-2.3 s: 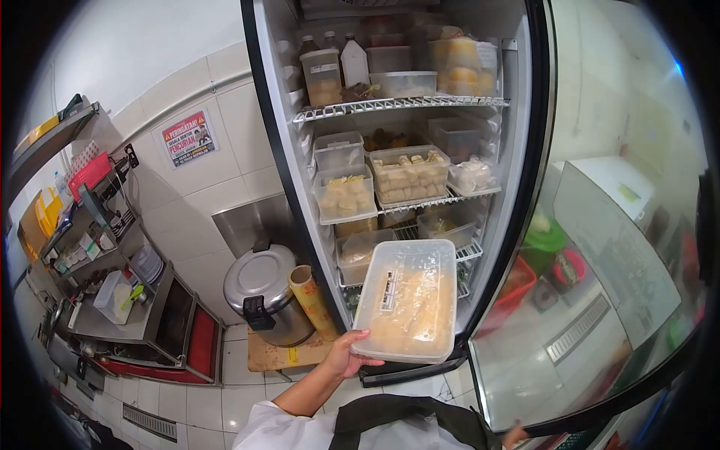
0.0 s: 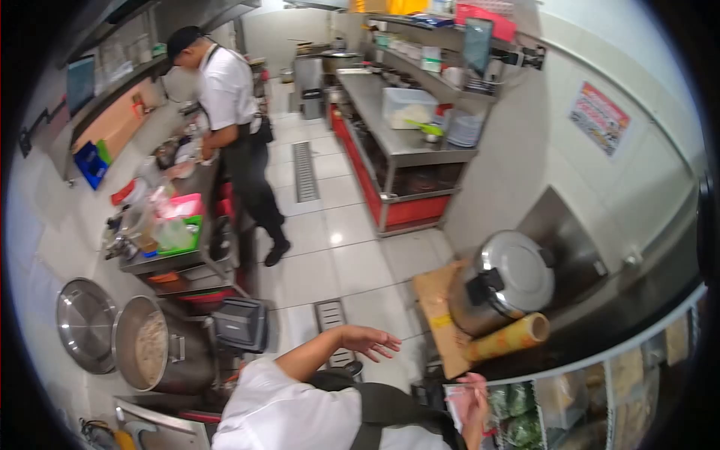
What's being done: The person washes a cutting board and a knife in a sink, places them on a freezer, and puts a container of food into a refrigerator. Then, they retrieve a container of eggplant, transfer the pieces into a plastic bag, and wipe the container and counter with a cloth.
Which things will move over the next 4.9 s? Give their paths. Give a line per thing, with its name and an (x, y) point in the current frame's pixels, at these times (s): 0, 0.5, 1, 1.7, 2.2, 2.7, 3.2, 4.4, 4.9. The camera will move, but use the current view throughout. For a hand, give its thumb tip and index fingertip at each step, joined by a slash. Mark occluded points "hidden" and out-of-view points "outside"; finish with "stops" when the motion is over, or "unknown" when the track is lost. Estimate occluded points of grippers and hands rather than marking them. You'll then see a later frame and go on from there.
left hand: (378, 352)/(384, 347) (324, 307)/(325, 309) (295, 242)/(294, 250) (300, 178)/(301, 184) (302, 116)/(301, 118) (303, 132)/(301, 133) (304, 131)/(303, 133) (310, 131)/(309, 132) (315, 131)/(313, 132)
right hand: (470, 392)/(466, 387) (386, 273)/(382, 280) (384, 215)/(380, 224) (340, 133)/(342, 134) (335, 112)/(334, 115) (348, 113)/(345, 118) (365, 114)/(365, 116) (375, 108)/(377, 109) (363, 97)/(365, 98)

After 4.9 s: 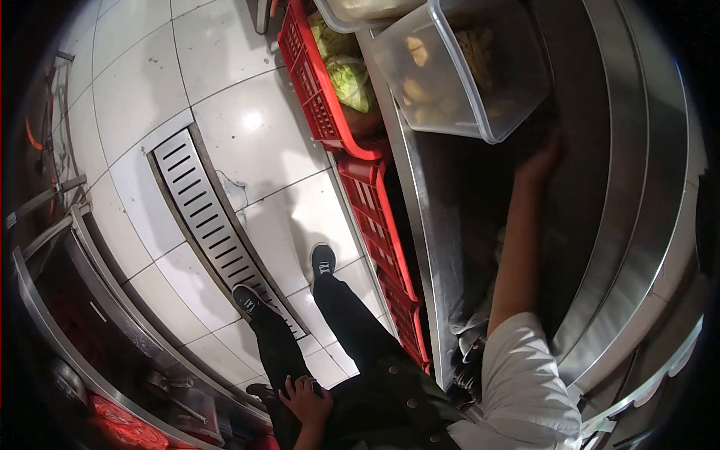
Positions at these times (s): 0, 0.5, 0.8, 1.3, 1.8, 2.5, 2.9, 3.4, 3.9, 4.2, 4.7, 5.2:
clear plastic eggplant container: (461, 70) (473, 67) (495, 74) (451, 131) (389, 244) (211, 445) hidden outside outside outside outside outside
left hand: (322, 390)/(312, 383) (321, 397)/(311, 390) (319, 401)/(310, 395) (291, 362)/(274, 350) (341, 325)/(344, 269) unknown
right hand: (551, 129)/(549, 119) outside outside (456, 247)/(464, 240) (428, 353)/(428, 352) outside unknown

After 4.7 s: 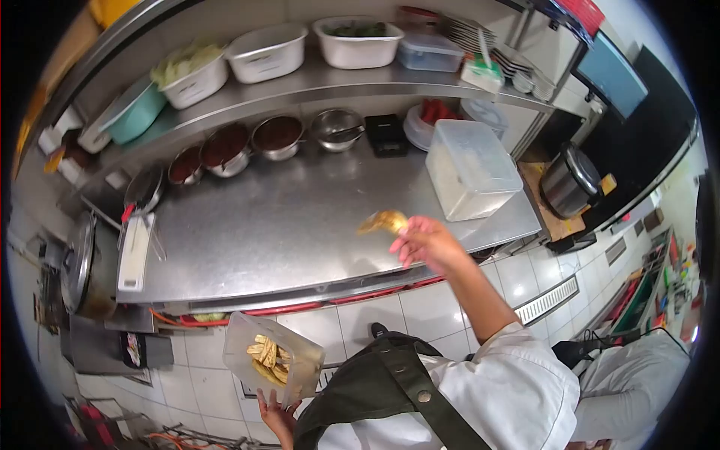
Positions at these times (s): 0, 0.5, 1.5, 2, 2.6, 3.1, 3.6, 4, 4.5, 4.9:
clear plastic eggplant container: (273, 358) (301, 281) (279, 242) (284, 245) (284, 246) (277, 245) (284, 246) (291, 245) stops
slim fried eggplant strip: (385, 222) (503, 162) (480, 169) stops
long fried eggplant strip with stem: hidden hidden hidden hidden (307, 282) (316, 254) (301, 209) (401, 158) (478, 133) (474, 149)
left hand: (271, 394)/(257, 388) (300, 340)/(275, 323) (269, 292)/(256, 269) (295, 291)/(275, 275) (297, 294)/(272, 281) (292, 292)/(267, 277) (295, 292)/(270, 278) (297, 296)/(280, 278) (297, 292)/(275, 274) (295, 293)/(274, 275)
right hand: (403, 230)/(405, 232) (521, 169)/(518, 170) (497, 196)/(493, 197) (336, 246)/(330, 235) (289, 277)/(296, 267) (297, 249)/(303, 245) (306, 218)/(308, 210) (445, 152)/(443, 140) (511, 149)/(514, 144) (500, 164)/(503, 162)

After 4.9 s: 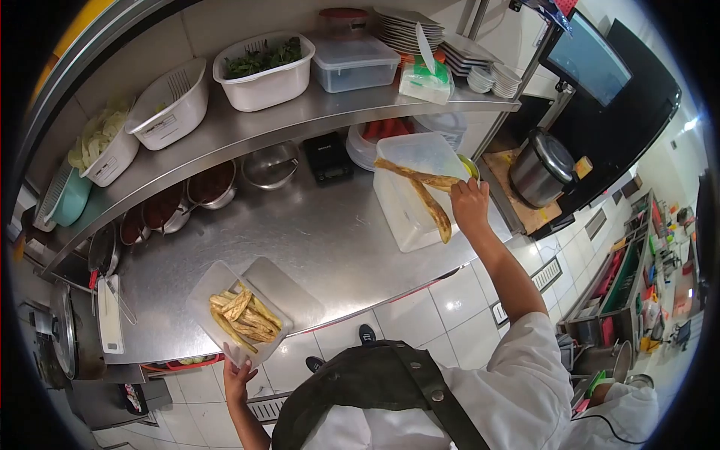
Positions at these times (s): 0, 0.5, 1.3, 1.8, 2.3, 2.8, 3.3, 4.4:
long fried eggplant strip with stem: (422, 175) (423, 180) (411, 187) stops
folded fried eggplant slice: (237, 305) (237, 305) (228, 314) (281, 252) (429, 175) (417, 187) (417, 187) hidden
browned fried eggplant strip: hidden hidden (250, 321) (250, 321) (250, 321) (250, 321) (256, 323) (227, 318)
left hand: (248, 363)/(227, 344) (250, 363)/(230, 344) (262, 364)/(233, 350) (262, 362)/(242, 344) (264, 363)/(246, 345) (262, 363)/(237, 344) stops
right hand: (454, 195)/(457, 194) (451, 204)/(455, 198) (235, 315)/(228, 312) (293, 259)/(281, 229) (437, 178)/(449, 162) (305, 300)/(298, 269) (270, 335)/(270, 316) (244, 298)/(237, 300)

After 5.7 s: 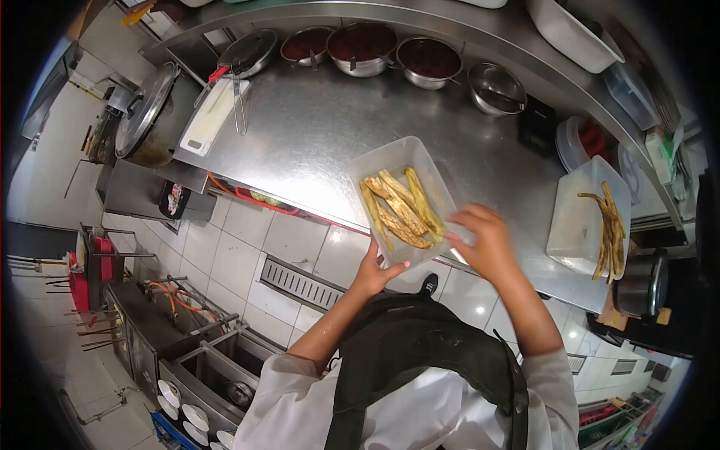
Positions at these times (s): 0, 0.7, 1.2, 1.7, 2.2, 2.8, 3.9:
yellow fried eggplant slice: (417, 193) (400, 183) (624, 228) (619, 226) (619, 226) hidden hidden
pale fried eggplant strip: (375, 216) (375, 216) (375, 216) (375, 216) (375, 216) hidden (389, 210)
left hand: (406, 266)/(381, 229) (405, 265)/(372, 224) (404, 263)/(392, 232) (410, 264)/(395, 233) (405, 265)/(377, 226) stops
right hand: (454, 233)/(458, 220) (407, 172)/(409, 176) (632, 239)/(629, 241) (627, 235)/(627, 237) (435, 210)/(437, 201) (410, 202)/(413, 197) (385, 187)/(390, 181)

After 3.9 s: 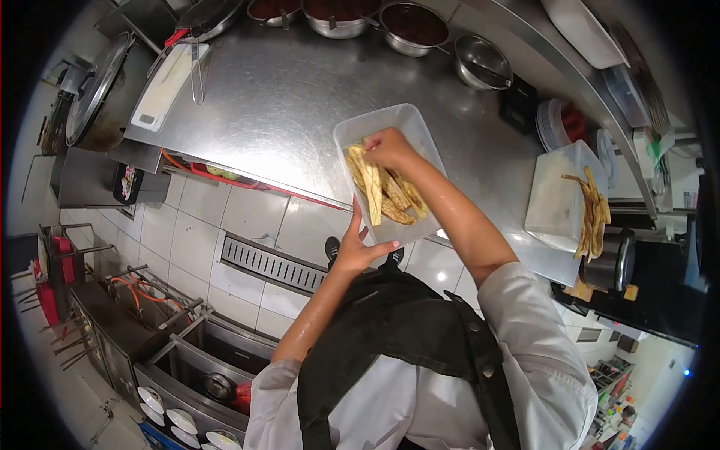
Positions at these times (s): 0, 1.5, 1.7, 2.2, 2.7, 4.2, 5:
pale fried eggplant strip: (370, 183) (601, 208) stops
curved fried eggplant strip: (396, 211) (396, 211) (396, 211) (396, 211) (382, 200) (394, 191) (394, 191)
left hand: (396, 245)/(353, 199) (395, 245)/(374, 206) (395, 245)/(373, 206) (393, 244)/(365, 199) (396, 246)/(354, 198) stops
right hand: (367, 158)/(371, 152) (611, 245)/(615, 234) (612, 253)/(614, 237) (458, 192)/(455, 166) (355, 158)/(357, 154) (482, 191)/(481, 178) (430, 197)/(429, 192)

